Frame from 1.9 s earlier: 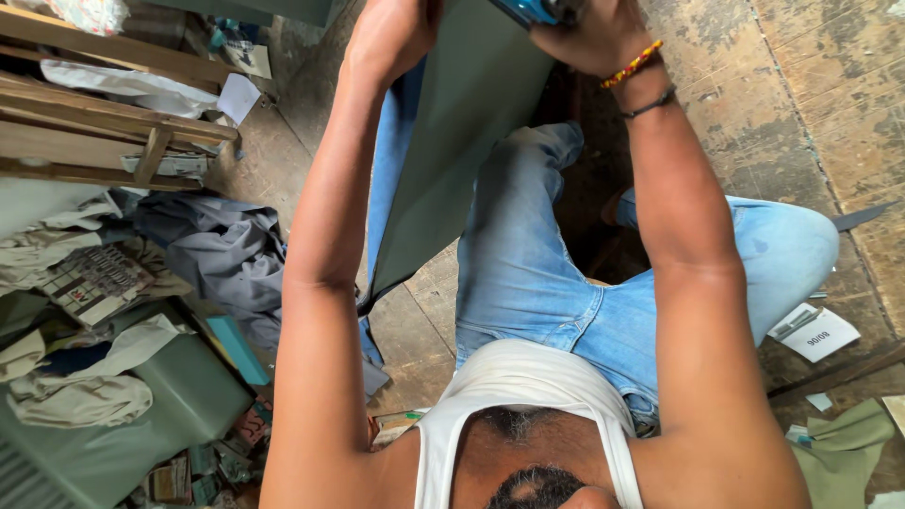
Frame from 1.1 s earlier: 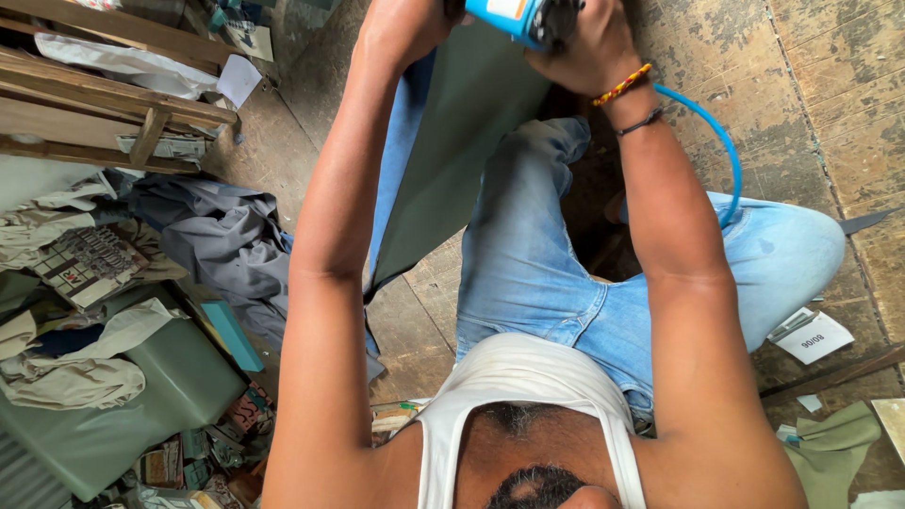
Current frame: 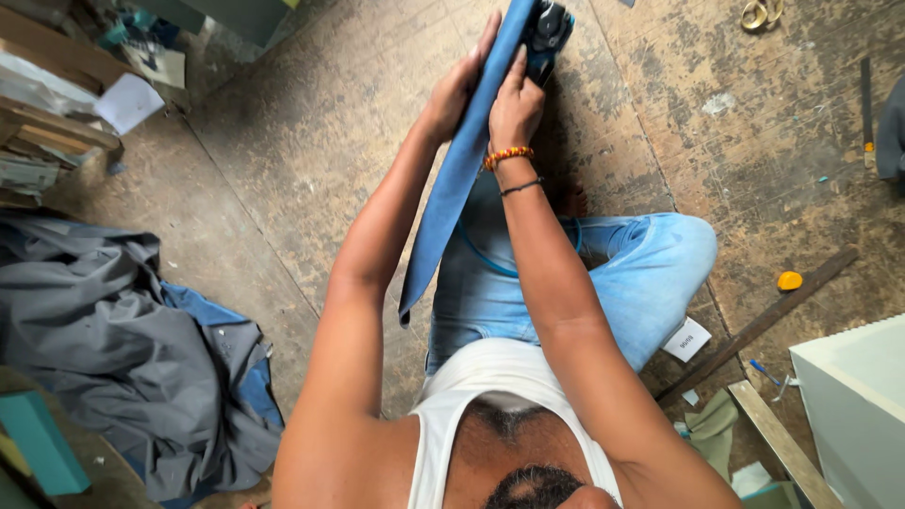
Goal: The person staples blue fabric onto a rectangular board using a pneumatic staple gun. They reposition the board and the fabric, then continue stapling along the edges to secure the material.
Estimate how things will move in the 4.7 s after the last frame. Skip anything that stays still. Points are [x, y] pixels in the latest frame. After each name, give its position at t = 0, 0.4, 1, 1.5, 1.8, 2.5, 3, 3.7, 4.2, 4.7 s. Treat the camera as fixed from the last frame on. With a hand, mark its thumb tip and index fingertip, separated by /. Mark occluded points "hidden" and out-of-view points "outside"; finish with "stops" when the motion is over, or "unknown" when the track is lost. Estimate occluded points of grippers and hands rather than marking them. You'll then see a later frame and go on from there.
board covered with blue fabric: [474, 127] [468, 136] [476, 111] [454, 147] [464, 118] [419, 154] [409, 160] [451, 98] [462, 84] [475, 68]
blue pneumatic staple gun: [546, 40] [542, 45] [542, 39] [537, 41] [577, 37] [493, 67] [471, 103] [588, 2] [550, 16] outside
left hand: [497, 22]/outside [522, 44]/outside outside [496, 68]/[522, 0] [461, 68]/[490, 1] [414, 77]/[419, 33] [416, 92]/[414, 53] [439, 29]/outside unknown
right hand: outside/[483, 60] outside/[485, 38] outside/[494, 40] [494, 20]/[493, 45] [554, 55]/[586, 19] [487, 92]/[496, 74] [475, 128]/[481, 111] [584, 40]/[603, 2] [506, 40]/[504, 55] outside/[495, 26]

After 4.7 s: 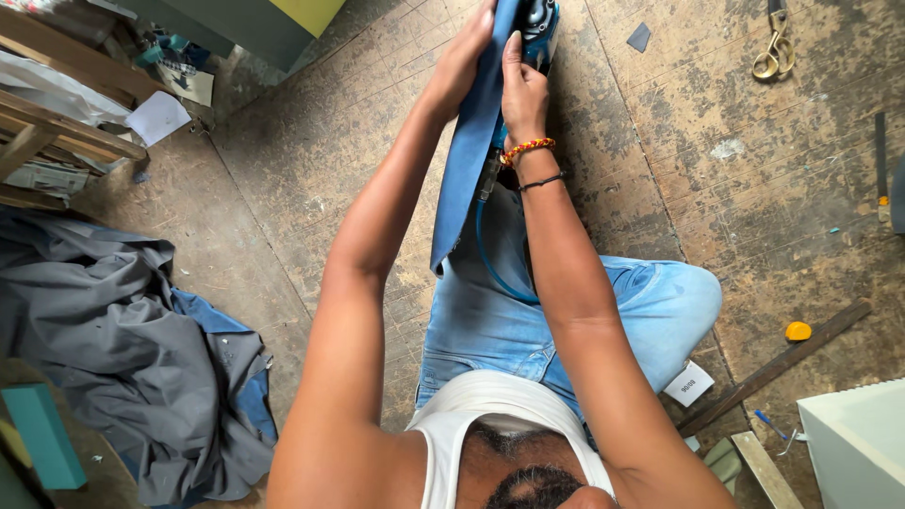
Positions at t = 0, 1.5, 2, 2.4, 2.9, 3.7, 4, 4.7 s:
board covered with blue fabric: [478, 113] [470, 111] [443, 150] [449, 115] [426, 147] [417, 157] [427, 155] [448, 150]
blue pneumatic staple gun: [539, 31] [537, 26] [520, 27] [530, 32] [505, 73] [487, 89] [587, 149] [722, 231]
left hand: outside [517, 41]/[534, 37] [490, 49]/outside [442, 43]/outside [419, 63]/[419, 19] [423, 78]/[422, 44] unknown
right hand: outside/[499, 75] outside/[483, 39] [480, 8]/[475, 36] [515, 54]/[553, 6] [494, 95]/[499, 96] [484, 123]/[485, 108] unknown

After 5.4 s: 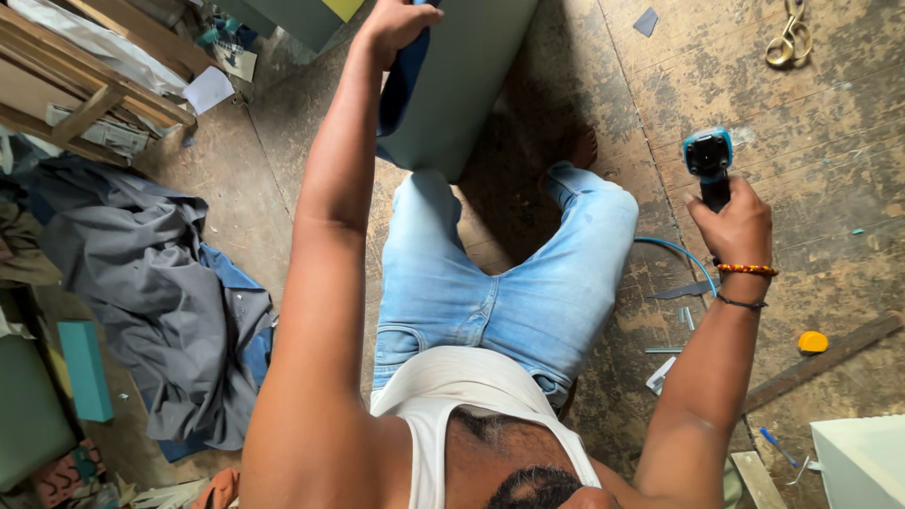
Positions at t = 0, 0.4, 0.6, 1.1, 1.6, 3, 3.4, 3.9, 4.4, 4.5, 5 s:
board covered with blue fabric: [452, 78] [483, 59] [491, 99] [468, 64] [470, 60] [471, 68] [469, 74] [472, 65] [468, 68] [470, 70] [466, 97]
blue pneumatic staple gun: [708, 161] [707, 120] [702, 104] [553, 11] [509, 0] [506, 2] [511, 9] [507, 9] [504, 11] [501, 14] [540, 41]
left hand: [457, 2]/[447, 4] outside [514, 26]/outside [500, 2]/outside outside outside outside outside [484, 38]/outside [478, 51]/outside [437, 77]/[437, 15]
right hand: [687, 200]/[715, 199] [681, 164]/[717, 155] [670, 146]/[716, 125] [515, 44]/[521, 41] outside/[474, 28] outside/[473, 46] outside/[481, 53] outside/[478, 53] [474, 9]/[472, 34] [471, 22]/[472, 51] [549, 70]/[570, 17]

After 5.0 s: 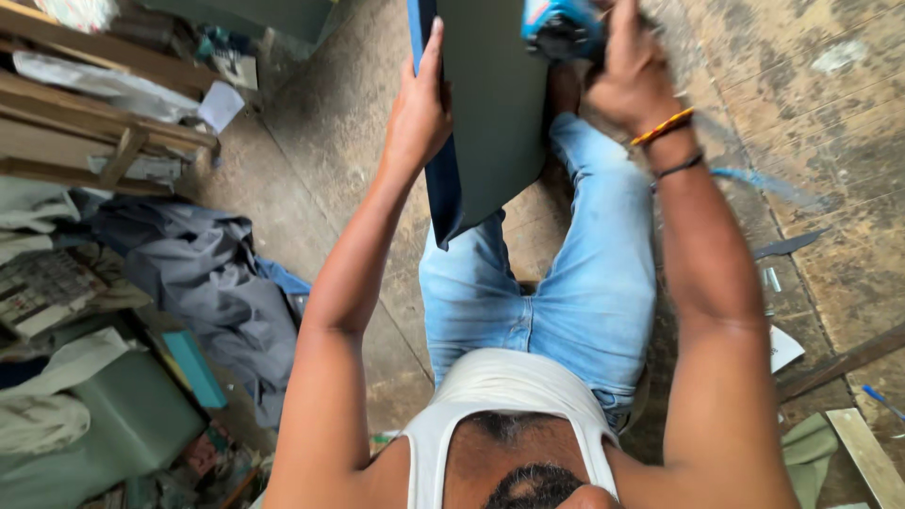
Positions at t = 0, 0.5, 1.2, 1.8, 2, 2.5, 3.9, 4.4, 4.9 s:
board covered with blue fabric: [484, 106] [479, 133] [471, 148] [495, 129] [490, 128] [481, 119] [459, 98] [485, 133] [466, 158]
blue pneumatic staple gun: [566, 28] [499, 63] [492, 102] [562, 65] [525, 77] [500, 79] [478, 85] [555, 89] [511, 122]
left hand: [446, 87]/[434, 19] [437, 101]/[422, 29] [450, 124]/[422, 39] [496, 49]/[478, 6] [461, 52]/outside [471, 117]/[462, 66] [472, 101]/[425, 55] [459, 124]/[409, 80] [450, 133]/[403, 90]
right hand: [581, 60]/outside [522, 94]/[523, 62] [510, 124]/[520, 107] [522, 104]/[535, 99] [489, 81]/[491, 124] [457, 81]/[471, 111] [438, 97]/[451, 120] [548, 128]/[575, 86] [512, 163]/[510, 155]

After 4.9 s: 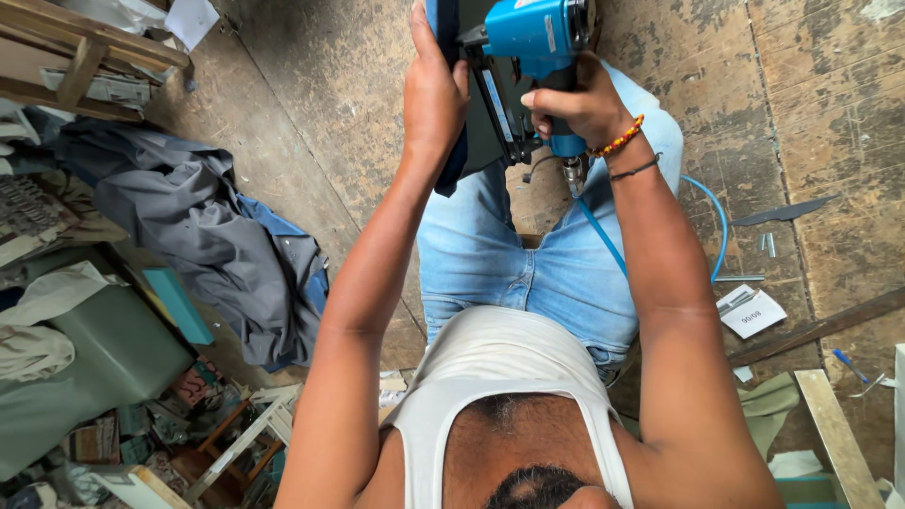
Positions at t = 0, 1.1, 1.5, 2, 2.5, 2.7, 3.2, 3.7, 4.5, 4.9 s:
board covered with blue fabric: [477, 92] [505, 78] [490, 79] [498, 79] [482, 82] [473, 88] [493, 99] [485, 89] [477, 88] [475, 84]
blue pneumatic staple gun: [534, 49] [583, 29] [537, 38] [552, 44] [534, 48] [521, 42] [589, 62] [535, 130] [551, 101] [557, 71]
left hand: [460, 62]/[409, 3] [497, 26]/outside [473, 97]/[479, 45] [502, 110]/[495, 49] [490, 130]/[477, 81] [479, 129]/[467, 93] [473, 131]/[458, 106] [470, 140]/[445, 106] [476, 132]/[415, 102] [476, 130]/[416, 97]
right hand: [531, 100]/[530, 91] [531, 97]/[569, 61] [487, 61]/[500, 113] [482, 67]/[489, 106] [462, 73]/[477, 101] [454, 77]/[472, 113] [579, 144]/[576, 121] [535, 188]/[535, 174] [535, 166]/[533, 156] [545, 139]/[547, 129]

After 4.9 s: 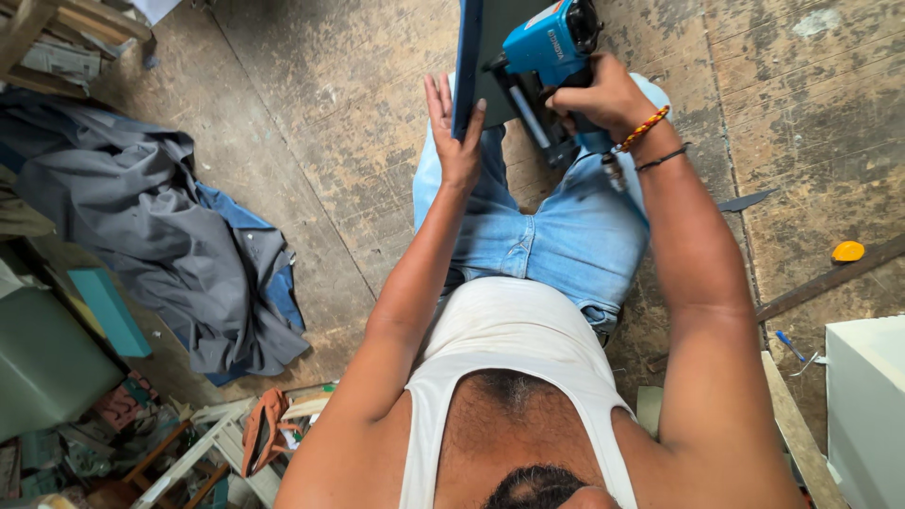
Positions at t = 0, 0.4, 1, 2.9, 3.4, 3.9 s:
board covered with blue fabric: [484, 49] [513, 37] [513, 16] outside outside outside
blue pneumatic staple gun: [552, 54] [734, 59] [755, 161] [644, 128] [665, 154] [739, 247]
left hand: [483, 94]/[423, 61] [511, 106]/[493, 62] [514, 90]/[504, 57] outside outside outside
right hand: [551, 102]/[552, 94] [688, 95]/[737, 48] [705, 170]/[755, 147] [640, 77]/[652, 81] unknown

